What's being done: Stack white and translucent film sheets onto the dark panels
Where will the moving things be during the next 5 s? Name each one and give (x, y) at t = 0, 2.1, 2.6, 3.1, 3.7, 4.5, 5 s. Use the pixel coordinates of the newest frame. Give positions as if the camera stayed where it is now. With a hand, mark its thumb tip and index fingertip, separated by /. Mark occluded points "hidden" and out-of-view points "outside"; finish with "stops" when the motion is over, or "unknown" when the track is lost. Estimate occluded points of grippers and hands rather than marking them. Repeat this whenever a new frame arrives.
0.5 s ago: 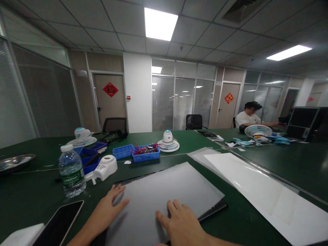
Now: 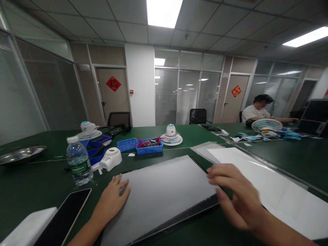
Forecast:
glossy translucent film sheet: (205, 151) (205, 151) (213, 154) (209, 167) (192, 186) (165, 192) (168, 193)
left hand: (129, 187)/(128, 180) (160, 183)/(170, 180) (127, 227)/(133, 200) (126, 217)/(131, 201) (122, 203)/(122, 189) (120, 208)/(122, 189) (121, 206)/(124, 191)
right hand: (222, 193)/(215, 183) (213, 178)/(210, 167) (229, 171)/(229, 170) (219, 181)/(210, 172) (201, 217)/(195, 216) (205, 190)/(200, 178) (207, 185)/(210, 176)

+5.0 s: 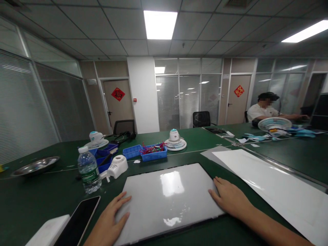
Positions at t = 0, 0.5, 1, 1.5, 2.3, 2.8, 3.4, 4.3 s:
glossy translucent film sheet: (213, 154) (217, 156) (226, 170) (173, 199) (174, 198) (173, 197) (173, 197) hidden
white film sheet: (272, 184) (272, 184) (272, 184) (272, 184) (272, 184) (272, 184) (246, 184) (174, 200)
left hand: (127, 211)/(130, 197) (130, 213)/(133, 201) (129, 213)/(131, 202) (122, 203)/(127, 197) (125, 208)/(121, 194) (128, 210)/(128, 197) (125, 211)/(125, 199) (125, 209)/(127, 197)
right hand: (211, 188)/(214, 179) (238, 176)/(243, 178) (223, 180)/(216, 175) (201, 219)/(194, 216) (210, 239)/(190, 226) (229, 177)/(230, 169) (222, 183)/(215, 178) (199, 235)/(185, 223)

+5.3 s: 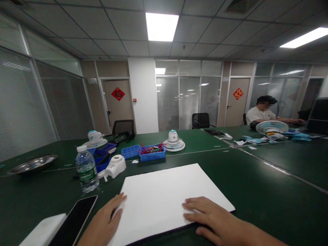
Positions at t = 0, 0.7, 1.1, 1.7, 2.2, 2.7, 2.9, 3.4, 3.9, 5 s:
dark display panel: (172, 201) (172, 201) (172, 201) (166, 198) (169, 196) (174, 193) (190, 188) (250, 189) (257, 178) hidden
white film sheet: (171, 198) (169, 199) (169, 199) (166, 193) (169, 191) (173, 189) (185, 180) hidden hidden (270, 164)
left hand: (122, 209)/(125, 197) (121, 212)/(127, 198) (122, 212)/(128, 199) (113, 211)/(122, 197) (120, 211)/(126, 199) (123, 210)/(127, 197) (120, 207)/(123, 191) (119, 208)/(125, 197) (120, 209)/(124, 196) (119, 203)/(123, 193)
right hand: (201, 235)/(184, 217) (199, 233)/(186, 210) (195, 226)/(189, 224) (212, 218)/(197, 211) (203, 208)/(196, 204) (211, 197)/(201, 195) (223, 185)/(214, 180) (271, 171)/(266, 168) (265, 159)/(264, 156) unknown

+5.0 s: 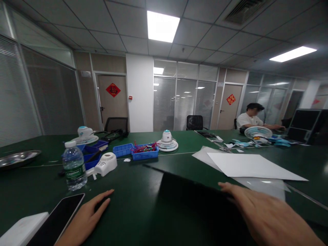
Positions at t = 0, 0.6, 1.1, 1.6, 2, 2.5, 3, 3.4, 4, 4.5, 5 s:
glossy translucent film sheet: (259, 184) (259, 184) (259, 184) (259, 184) (259, 184) (259, 184) (238, 172) (232, 171) (167, 202) (163, 199) (156, 207)
white film sheet: (251, 166) (251, 166) (240, 170) (151, 195) (158, 207) (153, 206) (155, 204) (152, 203) stops
left hand: (108, 200)/(113, 190) (114, 207)/(118, 197) (112, 209)/(116, 196) (108, 206)/(106, 189) (107, 203)/(109, 191) (109, 212)/(109, 205) (110, 211)/(111, 202) (110, 212)/(111, 202) (103, 199)/(107, 198) (105, 207)/(106, 194) (108, 203)/(107, 195)

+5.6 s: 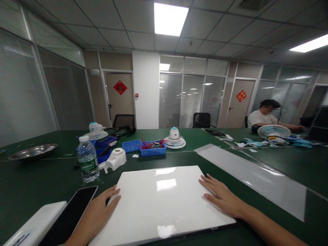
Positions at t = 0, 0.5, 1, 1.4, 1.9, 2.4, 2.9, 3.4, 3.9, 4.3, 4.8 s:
frosted translucent film sheet: hidden hidden hidden (253, 179) (253, 179) (253, 179) (253, 179) (253, 179) (230, 177) (186, 189) (177, 197)
glossy translucent film sheet: (249, 174) (249, 174) (252, 175) (229, 171) (167, 202) (164, 198) (166, 200) (163, 201) (163, 201) (163, 201) hidden
left hand: (119, 196)/(120, 190) (120, 197)/(121, 190) (122, 200)/(121, 189) (120, 199)/(119, 188) (112, 192)/(116, 186) (120, 196)/(117, 185) (120, 197)/(117, 185) (116, 202)/(117, 183) (114, 201)/(116, 186) (115, 204)/(119, 189) (122, 203)/(121, 189)
right hand: (206, 196)/(200, 181) (233, 176)/(234, 172) (231, 176)/(235, 181) (222, 179)/(216, 173) (192, 234)/(182, 223) (208, 209)/(194, 199) (209, 186)/(207, 185) (223, 177)/(222, 172) (221, 175)/(219, 173) (205, 211)/(194, 205) (206, 240)/(188, 227)

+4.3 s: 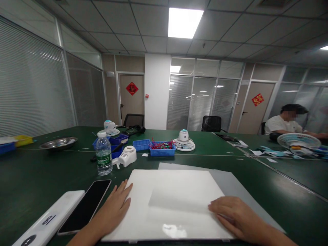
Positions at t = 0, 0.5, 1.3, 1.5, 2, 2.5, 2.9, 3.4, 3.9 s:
frosted translucent film sheet: (205, 191) (194, 198) (172, 200) (172, 200) (172, 200) (172, 200) (172, 200) (172, 200) (174, 194)
white film sheet: (172, 202) (172, 202) (172, 202) (172, 202) (172, 202) (172, 202) (172, 202) (172, 202) (174, 194)
left hand: (130, 198)/(133, 184) (136, 198)/(135, 185) (132, 201)/(135, 185) (133, 201)/(136, 185) (135, 199)/(137, 185) (135, 200)/(136, 185) (135, 200)/(135, 185) (135, 202)/(134, 185) (123, 191)/(132, 182)
right hand: (221, 217)/(209, 210) outside/(205, 230) (221, 198)/(221, 181) (223, 229)/(210, 192) outside/(201, 206) (214, 238)/(203, 221) (213, 245)/(200, 203) (211, 236)/(202, 227) (233, 234)/(212, 220)

